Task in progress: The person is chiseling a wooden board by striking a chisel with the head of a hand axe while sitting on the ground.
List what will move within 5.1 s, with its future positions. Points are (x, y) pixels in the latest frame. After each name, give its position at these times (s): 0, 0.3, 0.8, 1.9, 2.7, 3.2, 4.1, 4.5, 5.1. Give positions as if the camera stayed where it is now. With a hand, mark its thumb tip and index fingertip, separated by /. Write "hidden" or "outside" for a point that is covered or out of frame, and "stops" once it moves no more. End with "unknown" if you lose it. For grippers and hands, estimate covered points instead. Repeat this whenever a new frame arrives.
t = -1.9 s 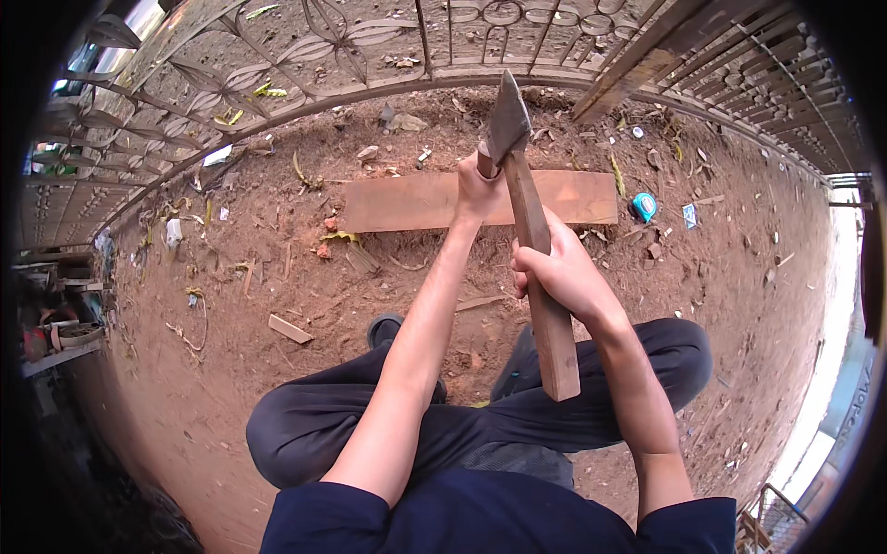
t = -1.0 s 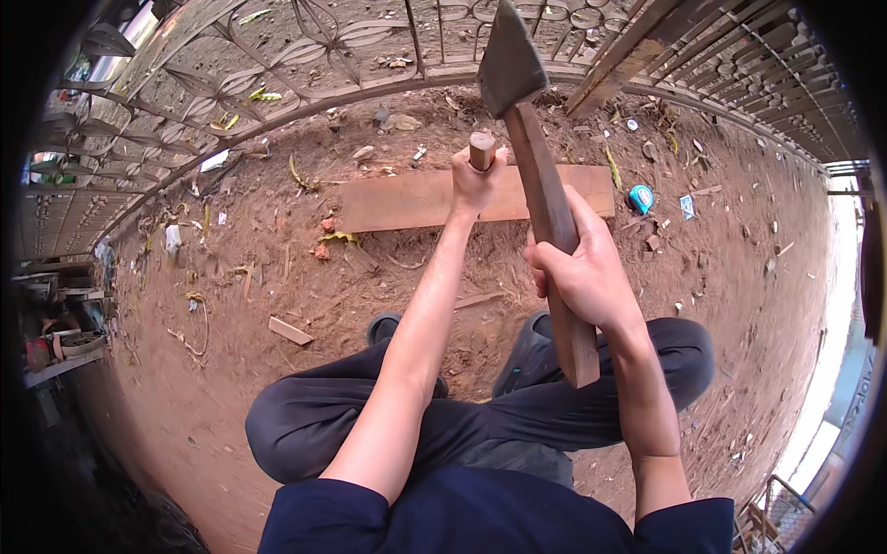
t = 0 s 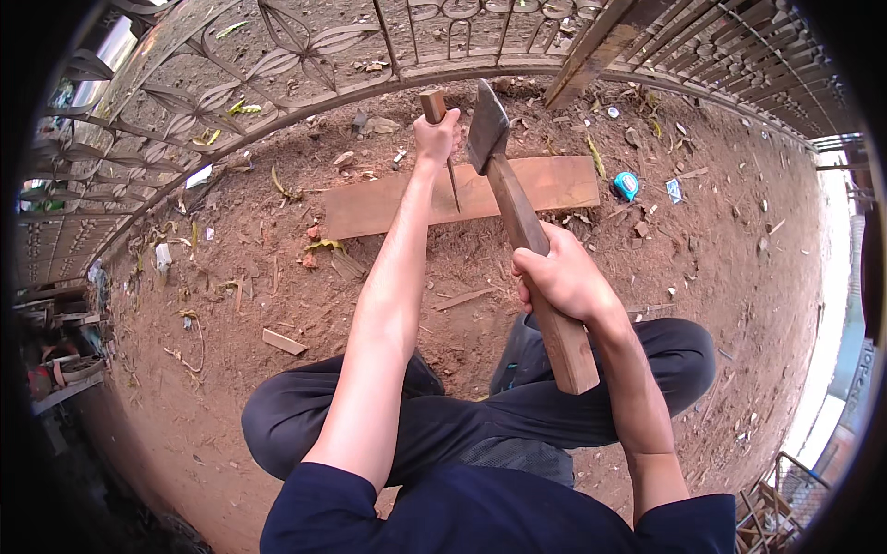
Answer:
hand axe with wooden handle: (518, 219) (525, 219) (532, 216) (524, 229) (525, 234) (522, 230) (549, 136) (504, 183) (497, 176)
chisel with wooden handle: (443, 144) (448, 140) (444, 141) (449, 137) (450, 139) (447, 138) (461, 147) (459, 154) (456, 153)
left hand: (460, 110)/(456, 123) (457, 103)/(452, 115) (452, 112)/(452, 119) (459, 109)/(459, 115) (460, 112)/(461, 118) (463, 109)/(462, 115) (478, 123)/(473, 135) (481, 134)/(479, 139) (477, 131)/(474, 143)
right hand: (514, 253)/(512, 249) (521, 260)/(518, 252) (529, 259)/(523, 251) (521, 270)/(513, 251) (521, 276)/(514, 260) (523, 272)/(515, 254) (526, 200)/(524, 157) (497, 207)/(499, 210) (490, 209)/(489, 200)

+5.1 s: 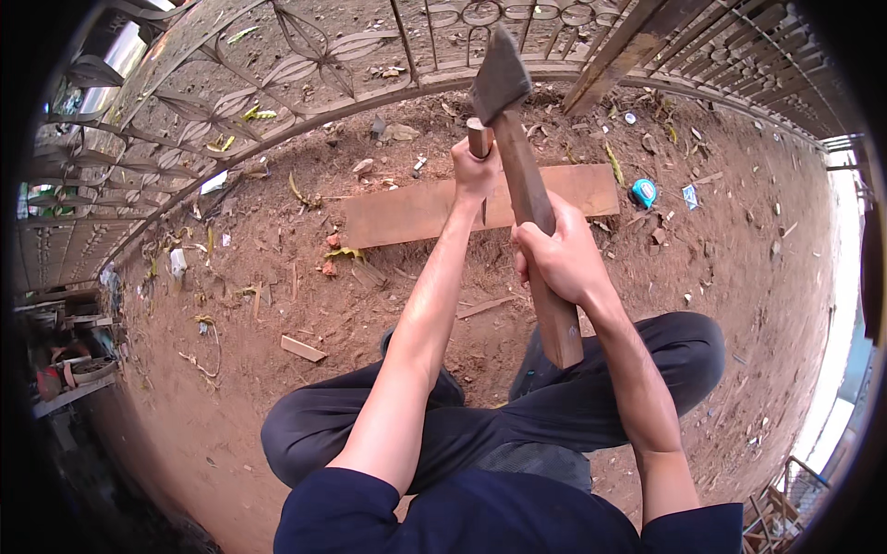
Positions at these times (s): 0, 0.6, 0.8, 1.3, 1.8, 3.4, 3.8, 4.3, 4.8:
hand axe with wooden handle: (527, 191) (657, 186) (668, 200) (678, 213) (664, 211) (649, 208) (646, 208) (637, 210) (554, 223)
chisel with wooden handle: (480, 162) (471, 153) (473, 149) (468, 167) (459, 168) hidden (460, 168) (464, 169) (476, 166)
left hand: (501, 141)/(498, 152) (488, 120)/(487, 130) (485, 120)/(483, 127) (488, 141)/(476, 153) (474, 141)/(463, 153) unknown
right hand: (520, 224)/(518, 214) (603, 246)/(599, 220) (622, 247)/(615, 222) (640, 250)/(633, 223) (630, 246)/(621, 217) (613, 247)/(605, 219) (609, 245)/(604, 227) (605, 248)/(596, 221) (547, 255)/(542, 247)

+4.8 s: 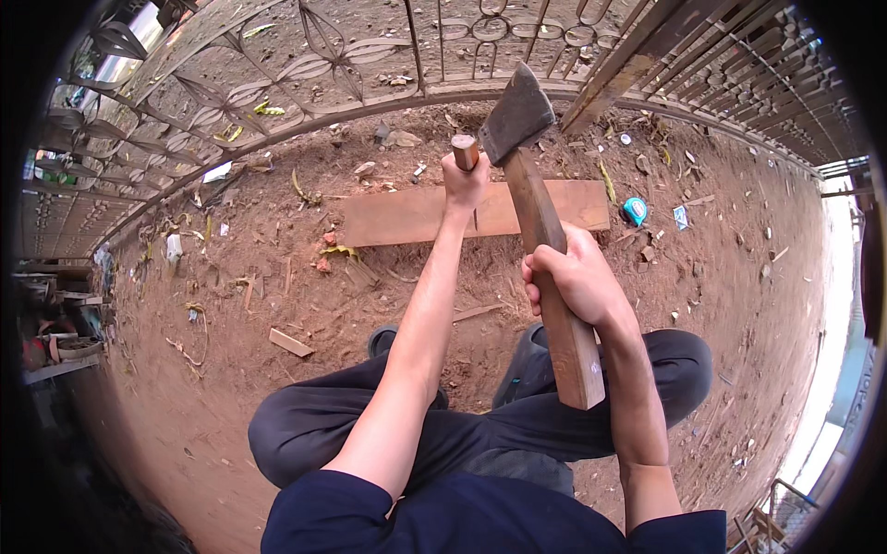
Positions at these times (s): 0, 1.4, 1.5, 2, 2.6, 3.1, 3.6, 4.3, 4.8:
hand axe with wooden handle: (539, 222) (564, 207) (580, 216) (576, 233) (564, 239) (562, 235) (557, 237) (532, 205) (534, 201)
chisel with wooden handle: (468, 173) (466, 167) (451, 162) (416, 192) (415, 193) (417, 193) (413, 193) (467, 167) (474, 167)
left hand: (485, 154)/(480, 164) (486, 143)/(483, 153) (461, 131)/(458, 142) (399, 154)/(396, 168) (394, 159)/(393, 175) (397, 160)/(395, 176) (393, 158)/(392, 174) (482, 144)/(478, 157) (493, 148)/(485, 158)
right hand: (531, 251)/(527, 245) (546, 241)/(538, 241) (564, 245)/(558, 250) (565, 264)/(563, 267) (553, 267)/(547, 269) (551, 263)/(545, 265) (546, 265)/(540, 265) (522, 225)/(521, 235) (523, 224)/(525, 229)

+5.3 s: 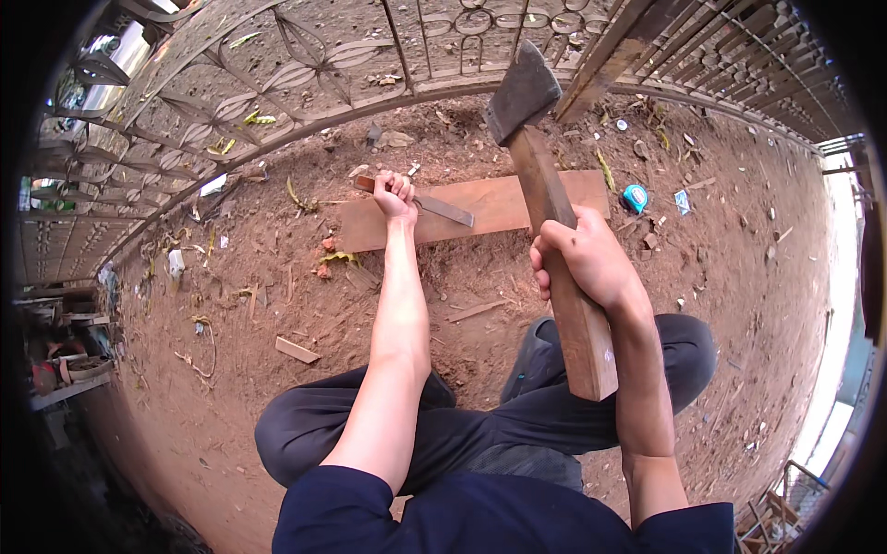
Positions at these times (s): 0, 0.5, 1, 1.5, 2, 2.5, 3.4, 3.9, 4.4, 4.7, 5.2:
hand axe with wooden handle: (549, 208) (554, 217) (556, 215) (551, 222) (557, 223) (550, 225) (544, 225) (544, 225) (543, 225) (544, 225) (538, 220)
chisel with wooden handle: (412, 199) (412, 204) (420, 189) (421, 189) (420, 191) (428, 188) (442, 181) (437, 184) (437, 183) (437, 182) (451, 174)
left hand: (387, 171)/(388, 184) (385, 178)/(387, 191) (408, 157)/(405, 173) stops

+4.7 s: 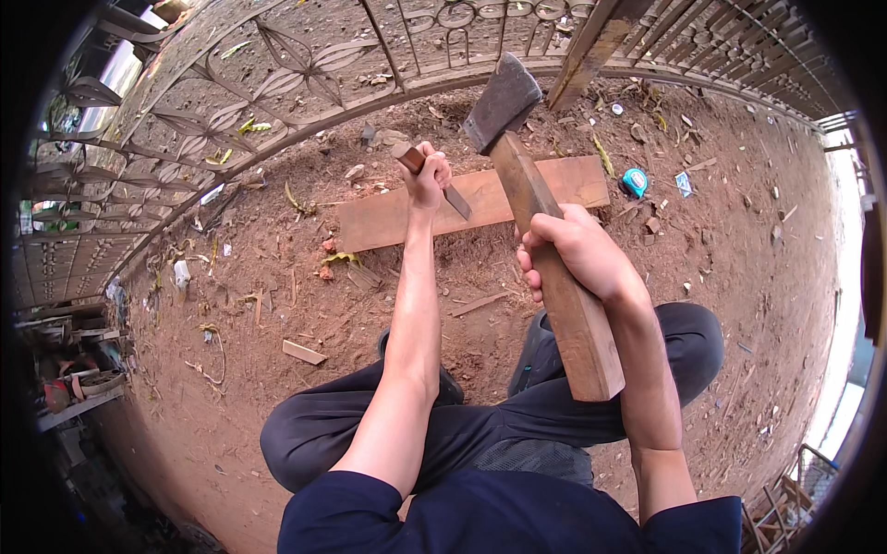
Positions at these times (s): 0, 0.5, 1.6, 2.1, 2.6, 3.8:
hand axe with wooden handle: (535, 213) (529, 209) (552, 133) (542, 199) (537, 328) (571, 211)
chisel with wooden handle: (431, 177) (445, 168) (469, 163) (466, 160) (459, 149) (472, 149)
left hand: (441, 153)/(429, 165) (459, 143)/(452, 153) (487, 150)/(481, 160) (484, 144)/(479, 155) (474, 114)/(469, 124) (487, 129)/(483, 141)
right hand: (528, 227)/(527, 244) (523, 228)/(523, 234) (528, 188)/(526, 186) (534, 227)/(530, 246) (527, 341)/(525, 348) (576, 232)/(582, 234)

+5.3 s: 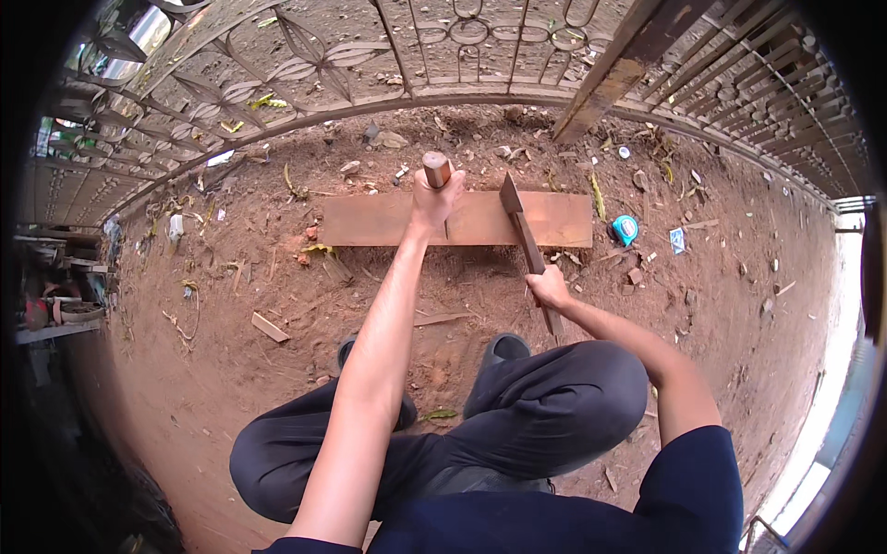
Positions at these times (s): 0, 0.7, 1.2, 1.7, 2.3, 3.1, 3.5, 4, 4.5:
chisel with wooden handle: (441, 190) (426, 191) (403, 202) (405, 198) stops
left hand: (467, 172)/(456, 183) (450, 170)/(437, 184) (415, 177)/(403, 189) stops
right hand: (529, 277)/(532, 280) (548, 274)/(553, 271) stops

